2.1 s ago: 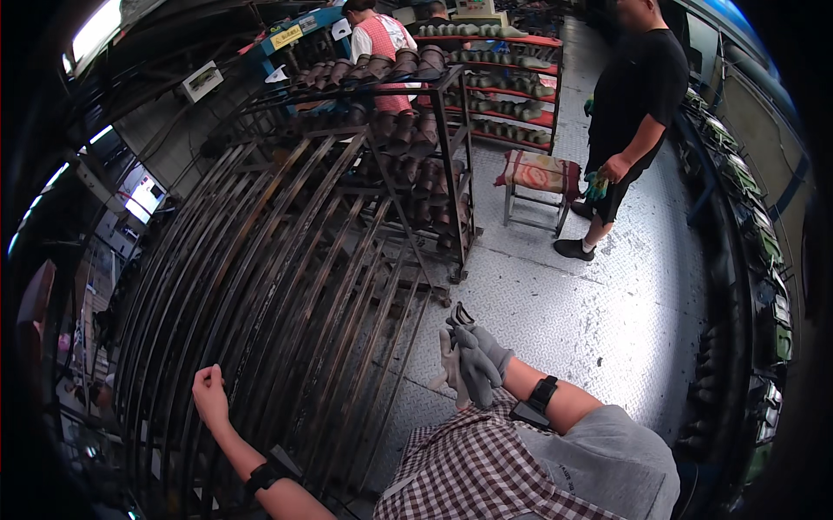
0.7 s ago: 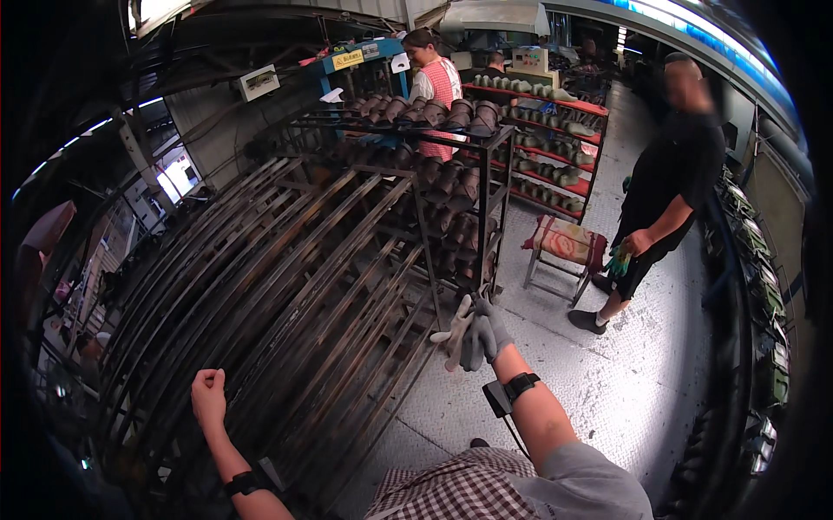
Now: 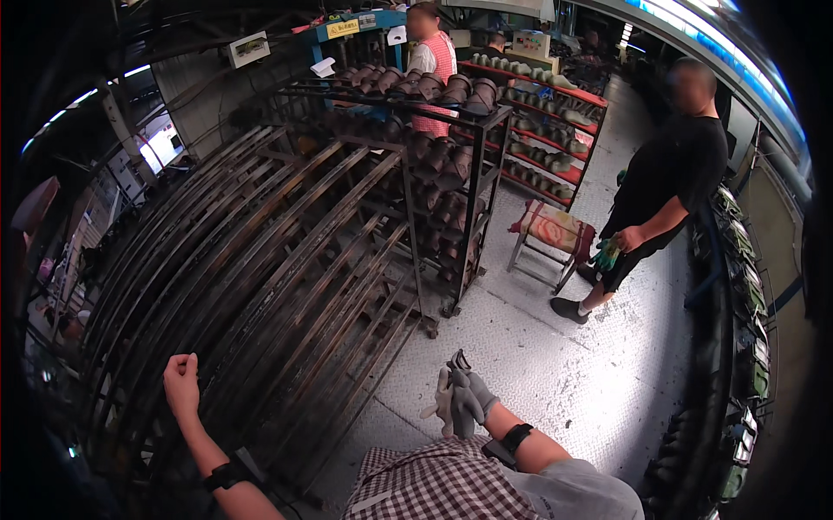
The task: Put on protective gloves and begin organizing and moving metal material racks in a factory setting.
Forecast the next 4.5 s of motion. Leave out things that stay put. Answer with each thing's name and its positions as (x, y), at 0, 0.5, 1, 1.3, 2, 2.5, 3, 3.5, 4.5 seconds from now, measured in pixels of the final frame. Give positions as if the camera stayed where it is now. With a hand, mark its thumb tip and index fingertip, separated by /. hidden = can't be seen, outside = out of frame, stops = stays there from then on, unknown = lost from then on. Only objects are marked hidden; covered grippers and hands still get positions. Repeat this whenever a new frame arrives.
grey work glove bunched with small metal tool: (454, 396) (453, 396) (452, 399) (454, 399) (452, 399) (456, 365) (451, 352) (447, 407) (443, 412)
right hand: (458, 366)/(452, 373) (452, 370)/(446, 376) (452, 371)/(445, 377) (451, 373)/(446, 380) (451, 371)/(447, 377) (459, 331)/(456, 335) (459, 316)/(464, 324) (445, 387)/(444, 385) (441, 385)/(441, 393)

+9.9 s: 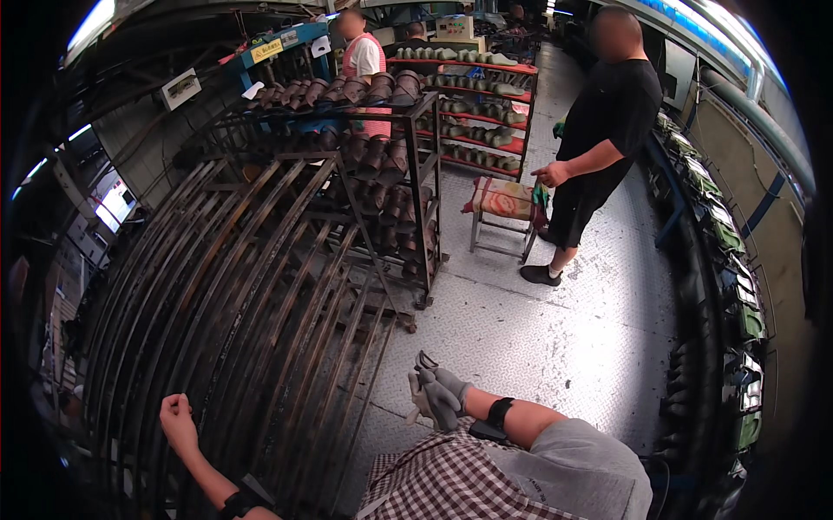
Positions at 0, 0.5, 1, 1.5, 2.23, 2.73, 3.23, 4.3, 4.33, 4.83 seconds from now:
right hand: (421, 375)/(416, 380) (422, 371)/(420, 377) (425, 373)/(432, 380) (423, 376)/(427, 380) (422, 374)/(420, 379) (423, 375)/(435, 382) (424, 378)/(423, 384) stops

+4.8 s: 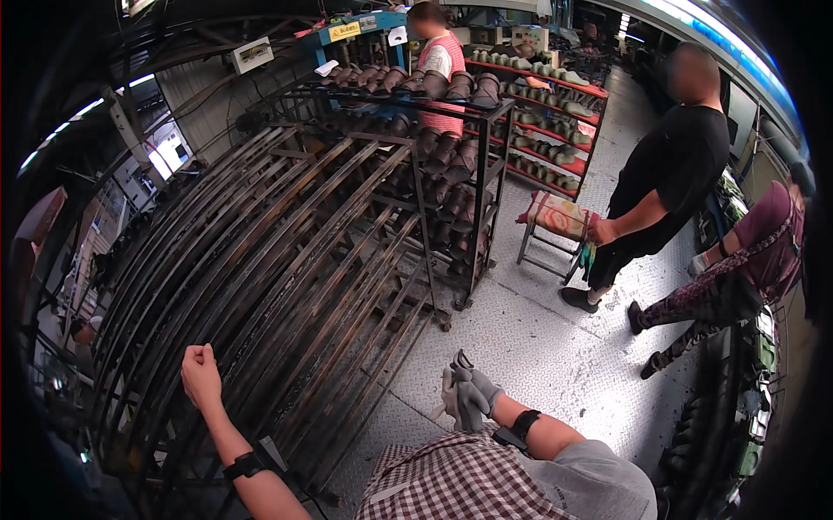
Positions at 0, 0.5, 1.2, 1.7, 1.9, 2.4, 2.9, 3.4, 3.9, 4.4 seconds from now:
grey work glove bunched with small metal tool: (461, 394) (462, 394) (457, 393) (455, 395) (461, 392) (457, 392) (487, 395) (535, 356) (560, 356) (561, 315)
right hand: (458, 368)/(455, 372) (459, 369)/(469, 376) (452, 366)/(468, 374) (452, 366)/(454, 372) (459, 362)/(455, 369) (455, 364)/(454, 372) (486, 368)/(479, 369) (540, 337)/(538, 336) (574, 343)/(564, 341) (579, 305)/(568, 303)

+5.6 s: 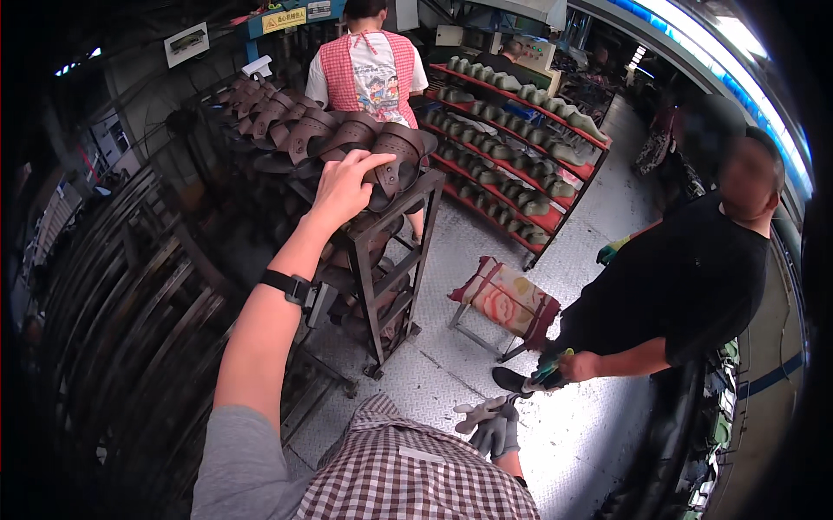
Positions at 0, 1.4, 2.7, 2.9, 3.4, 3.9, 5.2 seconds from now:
left hand: (369, 183)/(389, 157) (389, 147)/(387, 135) (373, 214)/(378, 197) (375, 212)/(386, 198) (360, 213)/(370, 200) (381, 312)/(379, 289) (325, 423)/(330, 423)

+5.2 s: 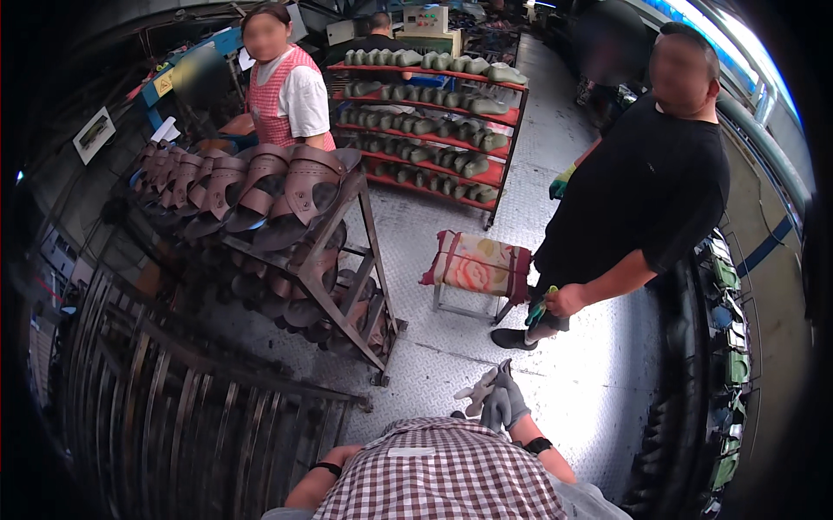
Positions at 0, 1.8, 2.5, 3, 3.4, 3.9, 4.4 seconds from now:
left hand: (354, 449)/(359, 447) (375, 449)/(372, 449) (374, 445)/(371, 447) (374, 445)/(371, 447) (375, 446)/(371, 446) (376, 448)/(371, 448) (326, 305)/(296, 288)

